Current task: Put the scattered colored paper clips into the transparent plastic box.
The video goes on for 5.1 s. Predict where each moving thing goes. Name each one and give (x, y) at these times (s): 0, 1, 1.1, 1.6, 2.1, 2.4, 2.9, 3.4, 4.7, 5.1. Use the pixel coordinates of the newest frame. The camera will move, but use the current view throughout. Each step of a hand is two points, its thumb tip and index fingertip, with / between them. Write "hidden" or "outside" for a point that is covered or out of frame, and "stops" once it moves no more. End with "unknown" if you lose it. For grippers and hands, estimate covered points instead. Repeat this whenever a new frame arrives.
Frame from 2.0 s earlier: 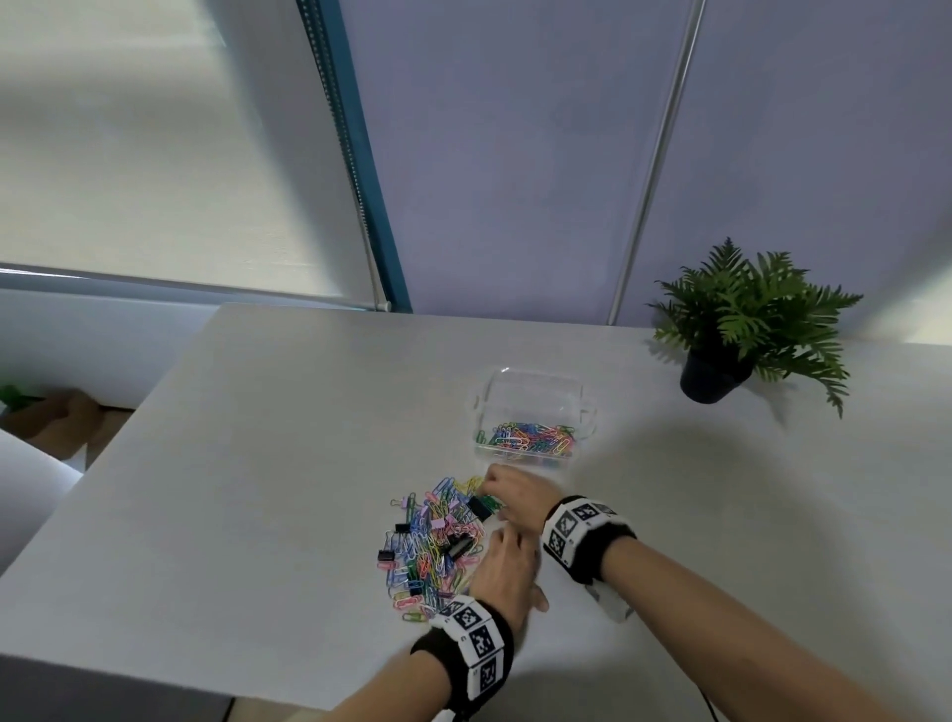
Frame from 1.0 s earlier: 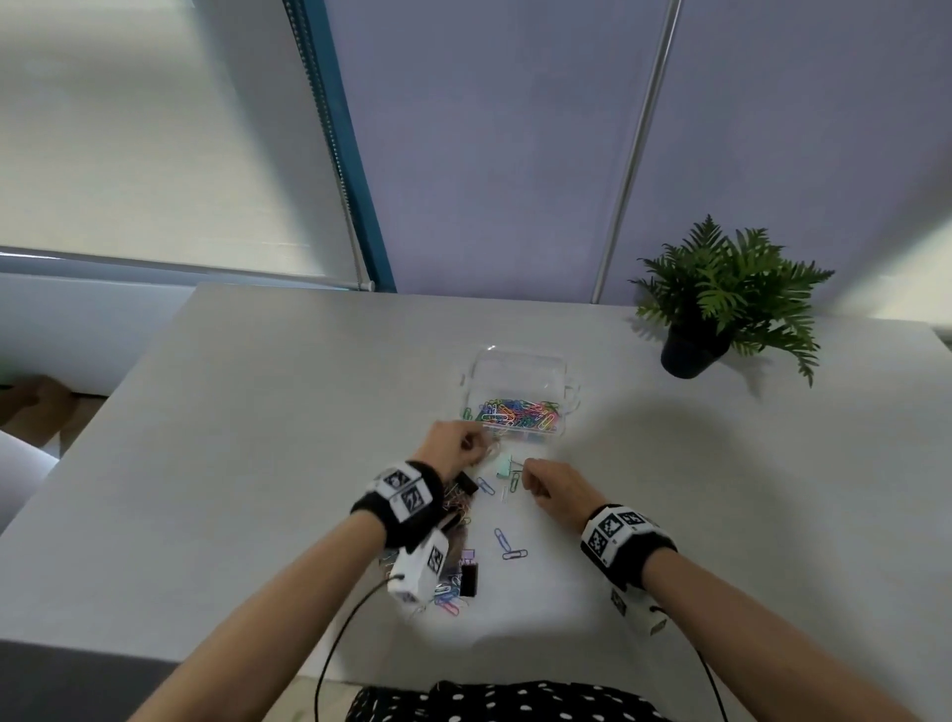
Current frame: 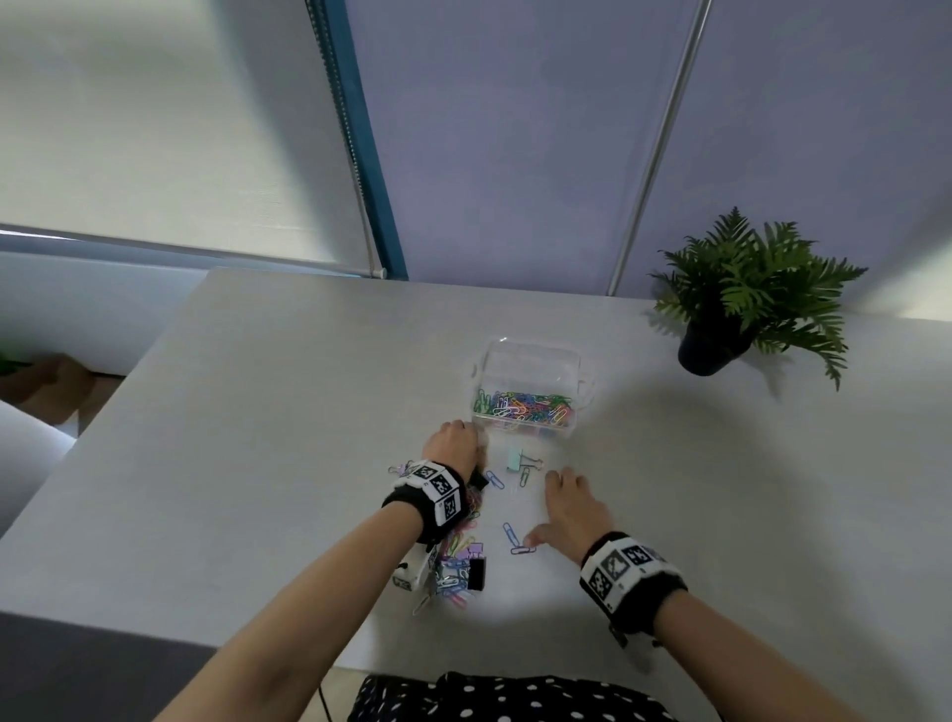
left hand: (471, 443)/(469, 435) (484, 400)/(487, 400) (486, 388)/(492, 388) (458, 422)/(470, 422) (443, 445)/(436, 432) (447, 464)/(443, 455) (432, 446)/(434, 444) (475, 378)/(473, 379) (445, 477)/(446, 480) (435, 482)/(439, 483)
right hand: (524, 539)/(548, 488) (541, 479)/(536, 480) (543, 487)/(540, 485) (522, 495)/(519, 484) (510, 510)/(510, 509) (523, 466)/(527, 463) (504, 422)/(498, 421) (517, 488)/(481, 466) (538, 526)/(524, 513) (546, 382)/(539, 387)

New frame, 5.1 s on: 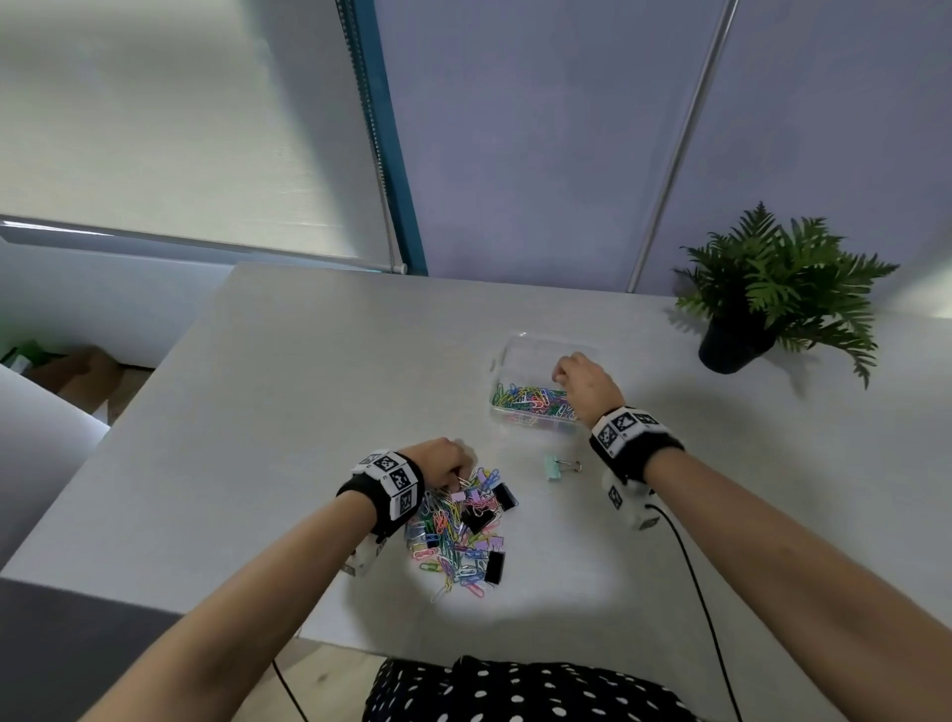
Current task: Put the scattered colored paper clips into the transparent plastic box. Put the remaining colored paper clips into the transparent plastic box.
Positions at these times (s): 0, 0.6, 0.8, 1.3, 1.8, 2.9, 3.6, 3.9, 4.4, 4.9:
transparent plastic box: (541, 381) (544, 412) stops
pile of colored paper clips: (457, 533) (457, 533) (457, 533) (444, 534) (503, 553) (541, 625) stops
large black binder clip: (494, 566) (494, 566) (494, 566) (494, 572) hidden (633, 529) stops
left hand: (454, 473)/(457, 476) (511, 405)/(512, 408) (518, 418)/(530, 414) (439, 570)/(433, 463) (489, 576)/(507, 497) (479, 544)/(472, 526) (470, 517)/(477, 521) (479, 456)/(486, 456) (449, 438)/(477, 421) (431, 602)/(409, 528)
right hand: (566, 377)/(558, 382) (572, 462)/(533, 442) (578, 469)/(538, 441) (458, 568)/(441, 484) (529, 566)/(517, 509) (504, 539)/(497, 529) (527, 505)/(529, 504) (537, 450)/(541, 448) (555, 425)/(539, 423) (474, 554)/(448, 512)

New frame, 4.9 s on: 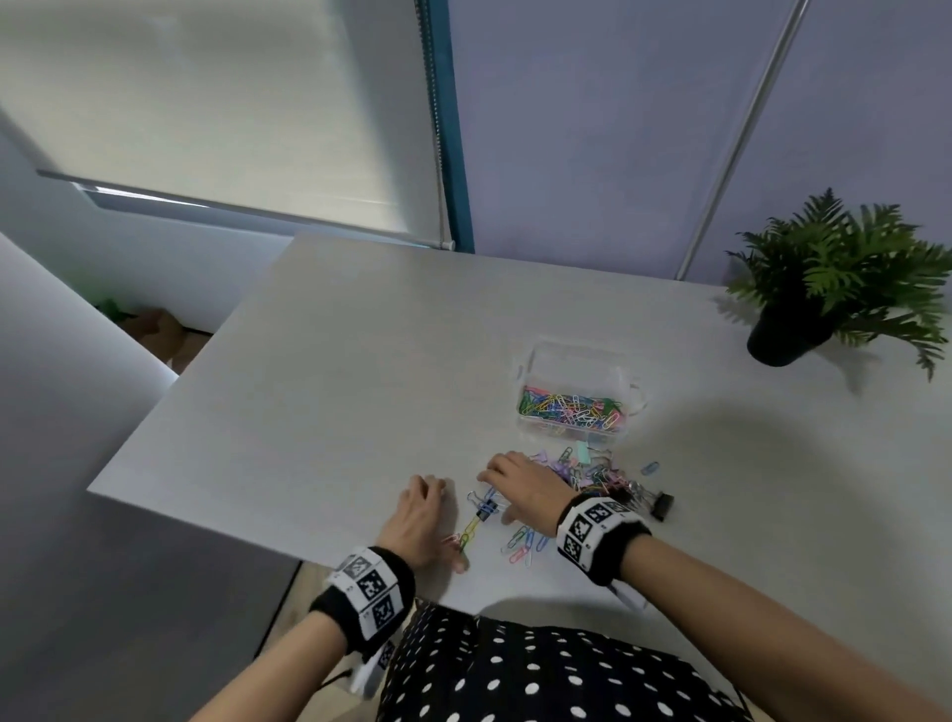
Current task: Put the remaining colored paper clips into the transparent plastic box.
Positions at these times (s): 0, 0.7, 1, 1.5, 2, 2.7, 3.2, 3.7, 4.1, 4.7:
pile of colored paper clips: (562, 494) (562, 494) (562, 494) (562, 494) (562, 494) (562, 494) (562, 494) (562, 494) (562, 494) (596, 498)
left hand: (460, 554)/(443, 485) (473, 468)/(477, 470) (527, 414)/(531, 412) (540, 380)/(545, 392) (501, 488)/(508, 487) (529, 486)/(532, 483) (525, 482)/(529, 476) (544, 390)/(548, 391) (543, 400)/(556, 392) (558, 550)/(551, 497)
right hand: (504, 514)/(481, 473) (542, 470)/(548, 464) (585, 425)/(596, 420) (589, 391)/(591, 385) (553, 511)/(545, 501) (558, 497)/(557, 492) (574, 476)/(575, 471) (588, 466)/(586, 461) (593, 388)/(585, 381) (594, 583)/(584, 528)

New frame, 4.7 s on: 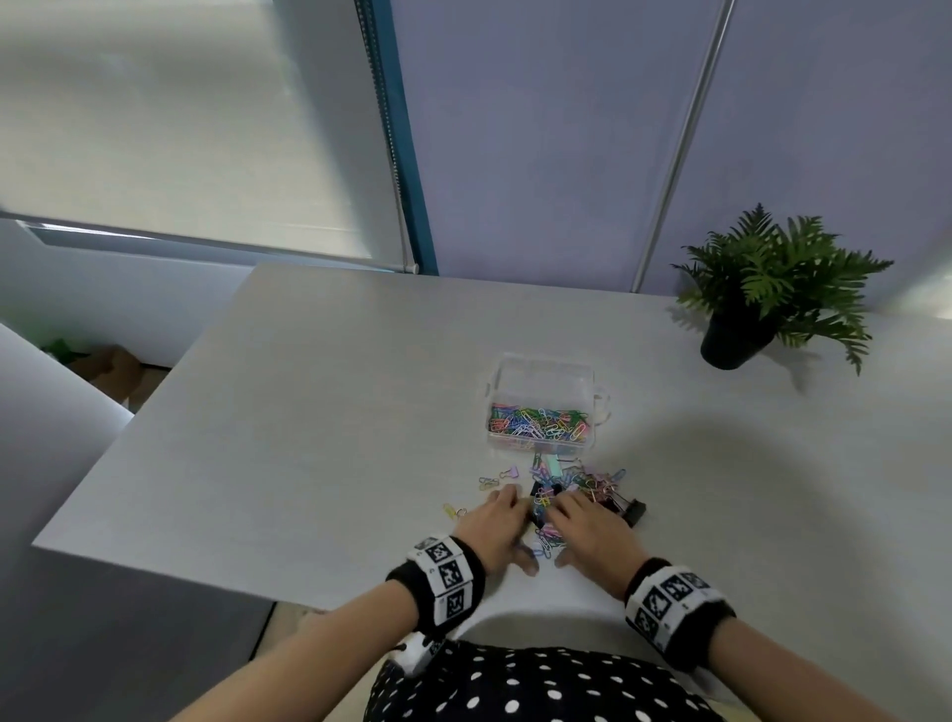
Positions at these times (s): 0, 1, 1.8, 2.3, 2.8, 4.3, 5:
pile of colored paper clips: (553, 509) (569, 492) stops
left hand: (533, 566)/(524, 513) (494, 456)/(498, 451) (471, 415)/(499, 405) (464, 505)/(464, 481) (447, 513)/(447, 504) (489, 411)/(492, 413) (493, 437)/(509, 433)
right hand: (571, 596)/(558, 541) (566, 481)/(572, 478) (569, 416)/(555, 414) (498, 524)/(483, 484) (502, 515)/(502, 506) (546, 553)/(542, 524) (560, 564)/(554, 544)

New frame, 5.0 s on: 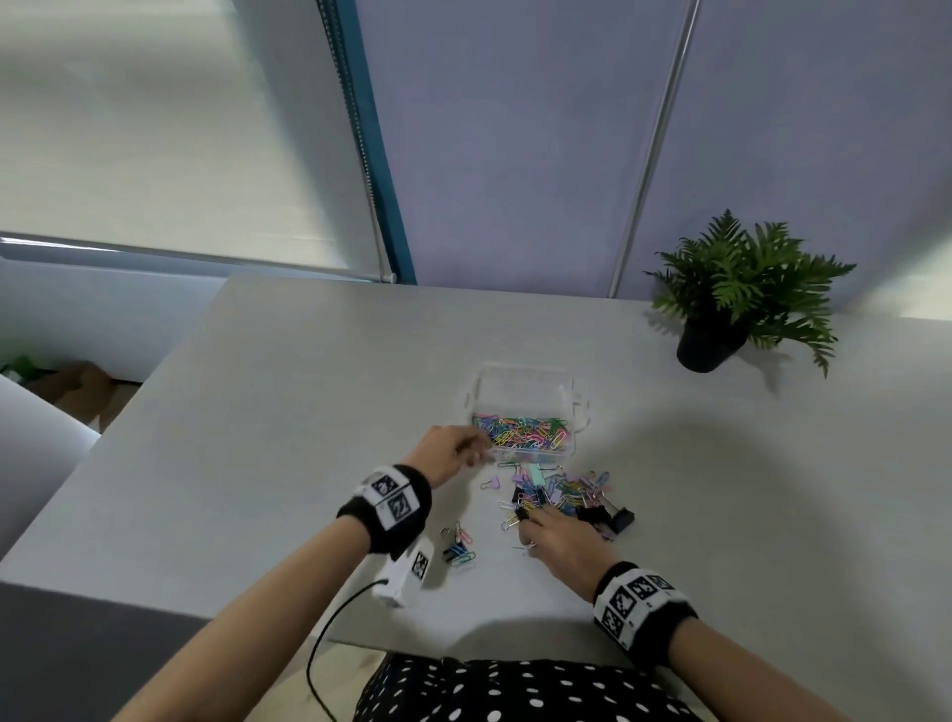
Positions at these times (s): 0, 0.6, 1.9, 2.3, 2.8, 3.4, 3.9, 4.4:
small black binder clip: (454, 551) (445, 532) (411, 533) stops
left hand: (472, 448)/(489, 444) (447, 536)/(452, 512) (475, 525)/(482, 518) (461, 548)/(466, 544) (394, 529)/(400, 525) (426, 472)/(427, 467) (488, 418)/(497, 419) (463, 418)/(484, 423)
right hand: (543, 576)/(537, 556) (538, 504)/(540, 500) (524, 413)/(522, 412) (467, 488)/(462, 486) (453, 513)/(449, 518) (486, 521)/(474, 515) (479, 549)/(482, 538) (478, 547)/(480, 544)

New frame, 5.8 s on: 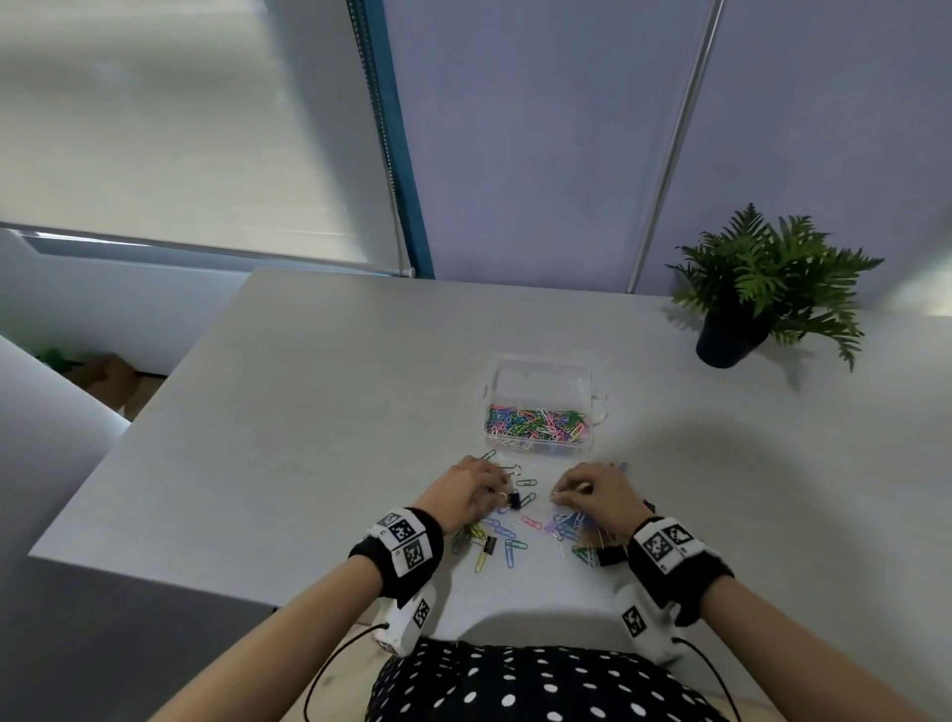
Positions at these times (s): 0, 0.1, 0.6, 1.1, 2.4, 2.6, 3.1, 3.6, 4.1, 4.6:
left hand: (502, 495)/(505, 488) (493, 483)/(495, 486) (478, 479)/(499, 485) (508, 530)/(506, 526) (508, 449)/(519, 449) (527, 491)/(526, 463) (522, 485)/(522, 475) (524, 497)/(524, 478) (529, 510)/(528, 505) (505, 564)/(524, 551)
right hand: (551, 500)/(553, 501) (552, 489)/(553, 492) (569, 486)/(558, 477) (548, 509)/(537, 489) (546, 453)/(540, 456) (559, 493)/(552, 483) (539, 496)/(541, 494) (569, 491)/(560, 496) (574, 542)/(575, 532) (565, 475)/(565, 478)

